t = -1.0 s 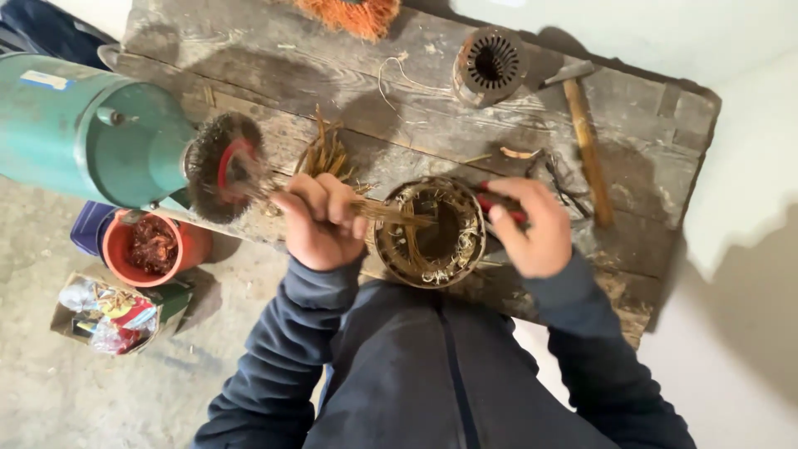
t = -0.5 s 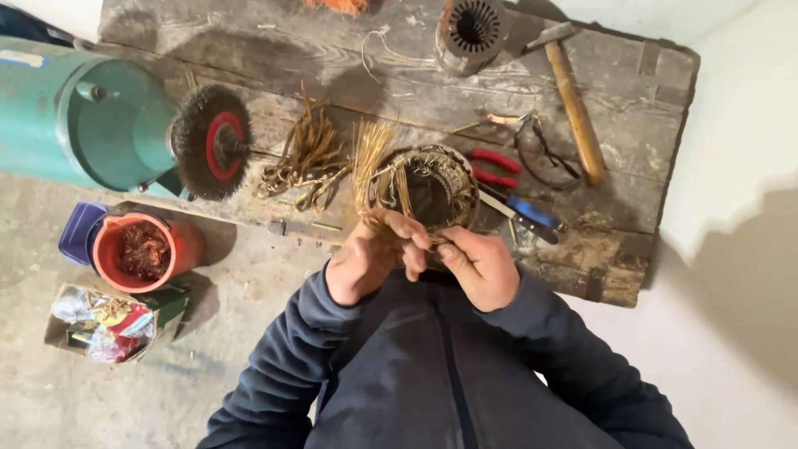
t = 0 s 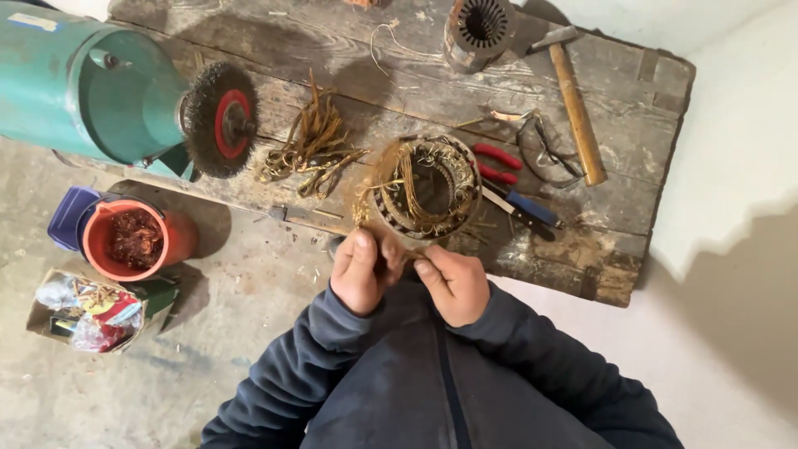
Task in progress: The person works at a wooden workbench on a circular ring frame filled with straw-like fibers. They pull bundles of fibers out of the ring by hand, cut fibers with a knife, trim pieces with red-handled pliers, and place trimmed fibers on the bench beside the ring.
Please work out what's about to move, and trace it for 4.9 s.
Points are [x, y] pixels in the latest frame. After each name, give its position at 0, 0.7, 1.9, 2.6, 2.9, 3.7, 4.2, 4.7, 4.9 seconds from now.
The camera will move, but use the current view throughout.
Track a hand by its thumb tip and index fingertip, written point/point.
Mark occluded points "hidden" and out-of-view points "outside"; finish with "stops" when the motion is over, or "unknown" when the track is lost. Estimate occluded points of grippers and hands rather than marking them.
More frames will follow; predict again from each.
bundle of straw-like golden fibers: [384, 237] [430, 254] [417, 276] [367, 272] [339, 264] [285, 262] [285, 272] [292, 259] [288, 274]
left hand: [359, 236]/[388, 252] [418, 263]/[420, 288] [421, 316]/[420, 251] [348, 275]/[356, 260] [312, 253]/[327, 239] [296, 276]/[305, 263] [284, 284]/[287, 286] [284, 267]/[285, 243] [277, 288]/[298, 287]
right hand: [421, 261]/[418, 258] [439, 277]/[435, 234] [440, 275]/[430, 261] [370, 295]/[397, 278] [347, 275]/[362, 299] [274, 253]/[291, 247] [279, 285]/[267, 244] [307, 263]/[319, 285] [307, 285]/[313, 262]

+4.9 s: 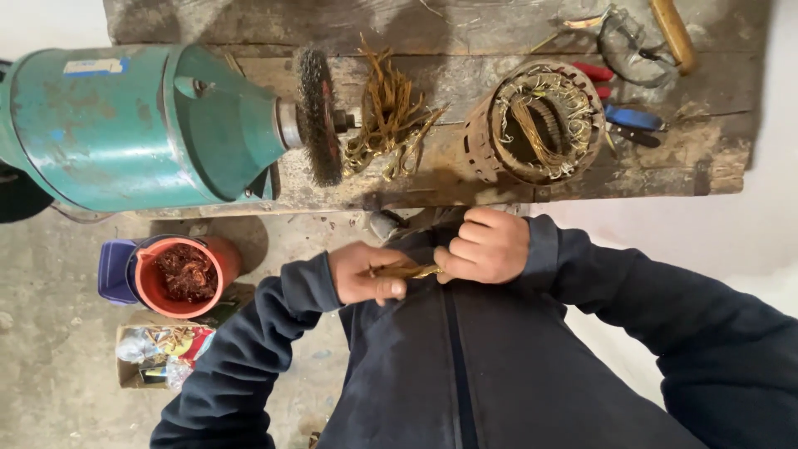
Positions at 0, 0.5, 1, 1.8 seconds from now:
bundle of straw-like golden fibers: [411, 271] [426, 247] [434, 230] [390, 150]
left hand: [403, 287]/[416, 280] [403, 260]/[406, 270] [407, 232]/[420, 220] [402, 170]/[380, 133]
right hand: [440, 277]/[442, 252] [447, 242]/[439, 227] [451, 239]/[459, 229] [566, 110]/[576, 104]

